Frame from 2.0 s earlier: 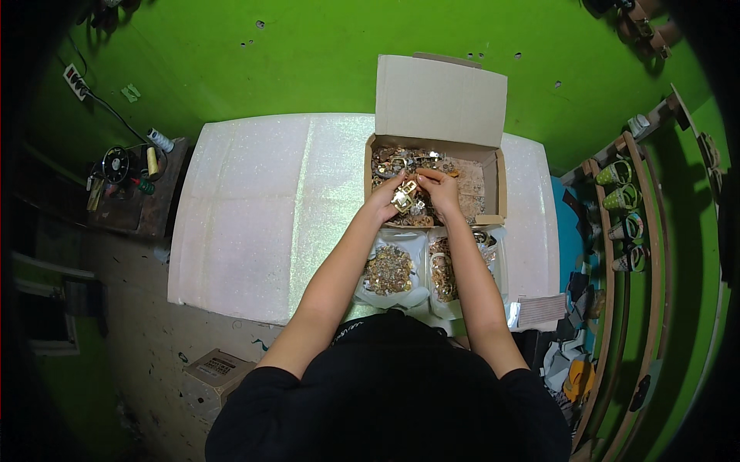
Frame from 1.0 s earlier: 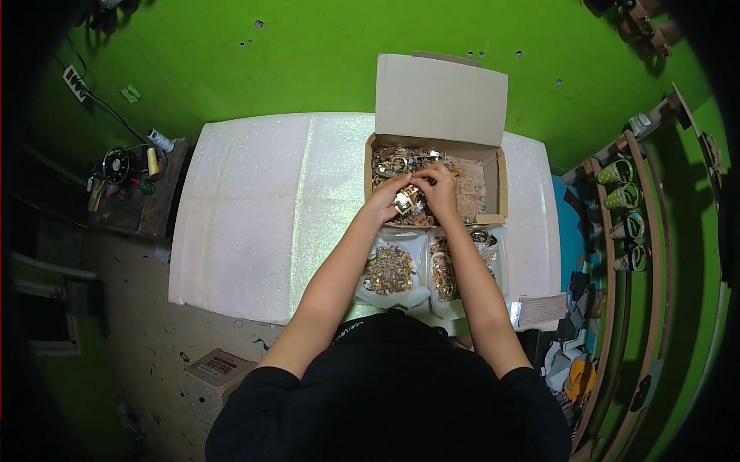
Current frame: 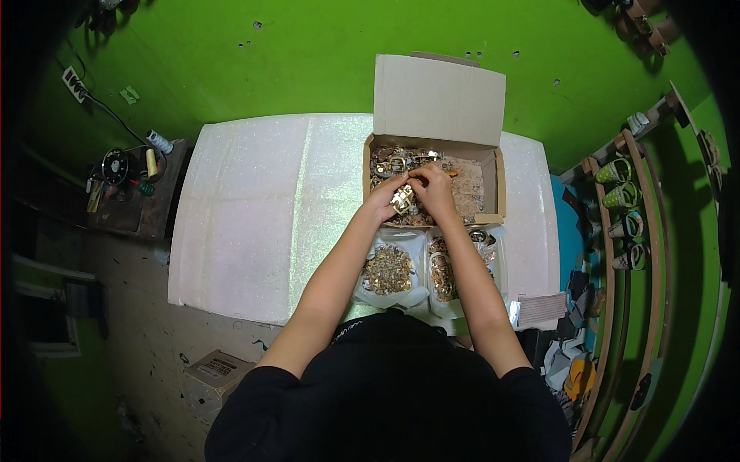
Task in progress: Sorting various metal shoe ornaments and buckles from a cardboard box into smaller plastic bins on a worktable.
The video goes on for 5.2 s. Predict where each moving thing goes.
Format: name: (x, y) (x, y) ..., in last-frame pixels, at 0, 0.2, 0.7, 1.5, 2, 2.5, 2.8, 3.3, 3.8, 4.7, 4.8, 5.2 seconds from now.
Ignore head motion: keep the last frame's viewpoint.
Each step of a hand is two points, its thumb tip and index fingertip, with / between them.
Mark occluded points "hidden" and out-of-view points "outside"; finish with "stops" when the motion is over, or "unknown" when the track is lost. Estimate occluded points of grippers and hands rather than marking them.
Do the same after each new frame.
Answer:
right hand: (412, 179)/(415, 174) (413, 180)/(416, 176) (414, 179)/(416, 175) (424, 182)/(424, 179) (427, 182)/(427, 182) (409, 241)/(411, 241) (416, 200)/(418, 193) (413, 176)/(414, 173) (416, 176)/(415, 170) (422, 177)/(424, 170) stops

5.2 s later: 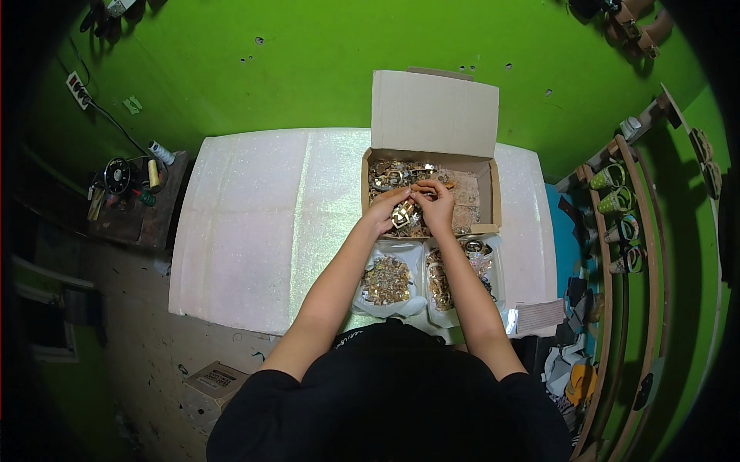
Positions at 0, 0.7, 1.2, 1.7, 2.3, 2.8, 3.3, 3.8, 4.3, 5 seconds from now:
right hand: (415, 193)/(419, 185) (417, 195)/(421, 191) (413, 193)/(414, 187) (430, 193)/(430, 193) (442, 208)/(440, 214) (429, 218)/(430, 213) (426, 212)/(426, 209) (428, 207)/(429, 209) (429, 208)/(429, 210) (425, 216)/(426, 210)

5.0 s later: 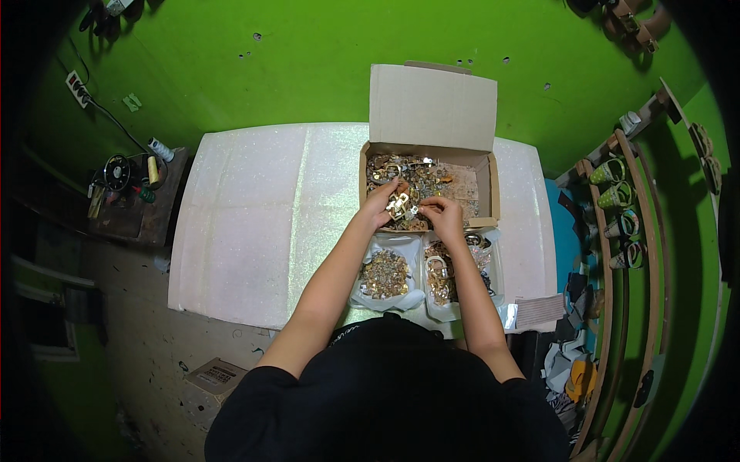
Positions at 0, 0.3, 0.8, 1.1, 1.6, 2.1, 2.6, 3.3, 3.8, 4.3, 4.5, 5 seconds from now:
right hand: (423, 209)/(424, 204) (425, 205)/(426, 205) (424, 204)/(425, 198) (425, 206)/(427, 203) (412, 233)/(412, 226) (401, 182)/(407, 177) (406, 180)/(409, 177) (409, 199)/(409, 192) (404, 182)/(409, 178) (409, 180)/(411, 179) (408, 179)/(406, 180) (414, 183)/(413, 179)

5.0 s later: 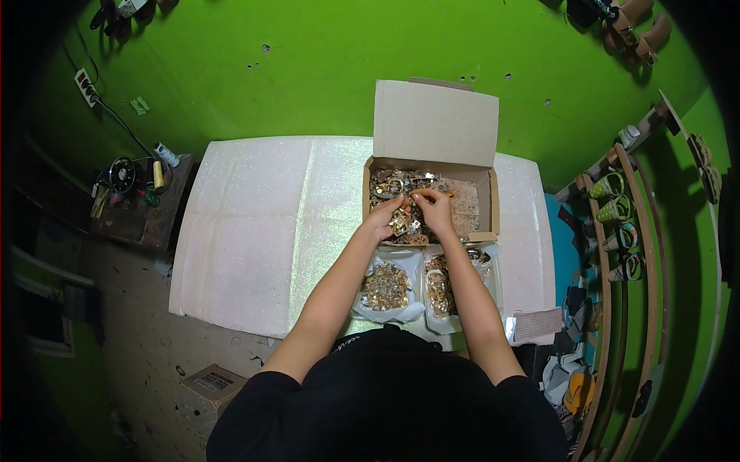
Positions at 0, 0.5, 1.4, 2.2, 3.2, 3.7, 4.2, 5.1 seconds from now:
right hand: (416, 198)/(414, 194) (414, 201)/(416, 197) (414, 203)/(417, 200) (418, 202)/(417, 201) (424, 209)/(427, 206) (422, 213)/(424, 208) (409, 237)/(410, 227) (419, 207)/(421, 201)

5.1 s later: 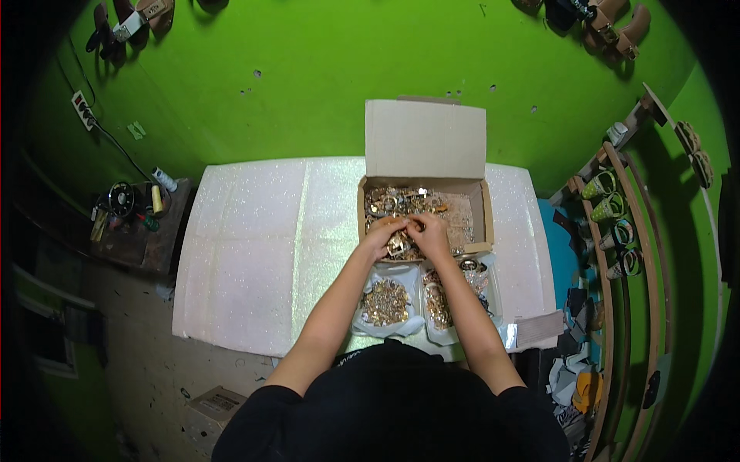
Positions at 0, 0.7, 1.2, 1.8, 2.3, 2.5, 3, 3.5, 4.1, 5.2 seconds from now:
left hand: (406, 220)/(407, 222) (391, 212)/(399, 220) (388, 211)/(398, 215) (395, 215)/(402, 217) (394, 211)/(404, 218) (388, 212)/(397, 220) (384, 212)/(394, 215) (385, 216)/(393, 217) (382, 217)/(394, 215) (393, 212)/(399, 219)
right hand: (412, 224)/(413, 217) (414, 230)/(415, 230) (405, 247)/(406, 241) (404, 227)/(408, 219) (400, 220)/(403, 214) (398, 215)/(402, 212) (402, 239)/(403, 238) (391, 244)/(394, 233) (400, 225)/(405, 214) (418, 212)/(417, 210)

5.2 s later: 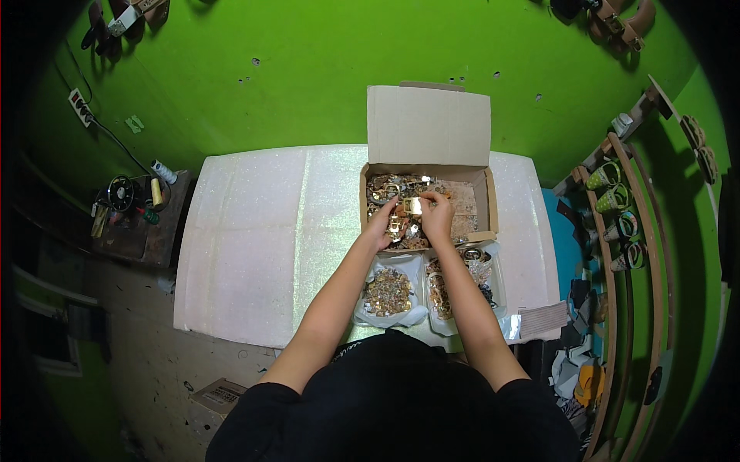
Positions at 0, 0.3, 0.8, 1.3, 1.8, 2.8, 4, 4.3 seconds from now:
rectangular gold plate buckle: (412, 206) (413, 207) (414, 204) (409, 204) (409, 201) (467, 232) hidden hidden
left hand: (398, 198)/(404, 205) (403, 204)/(406, 211) (401, 203)/(406, 208) (399, 203)/(404, 208) (399, 201)/(404, 206) (391, 201)/(396, 208) (383, 199)/(392, 198) (383, 201)/(394, 200)
right hand: (423, 199)/(423, 197) (425, 199)/(425, 196) (423, 223)/(412, 199) (424, 226)/(414, 198) (411, 220)/(406, 199) (470, 236)/(469, 230) (417, 228)/(415, 222) (394, 218)/(399, 207)

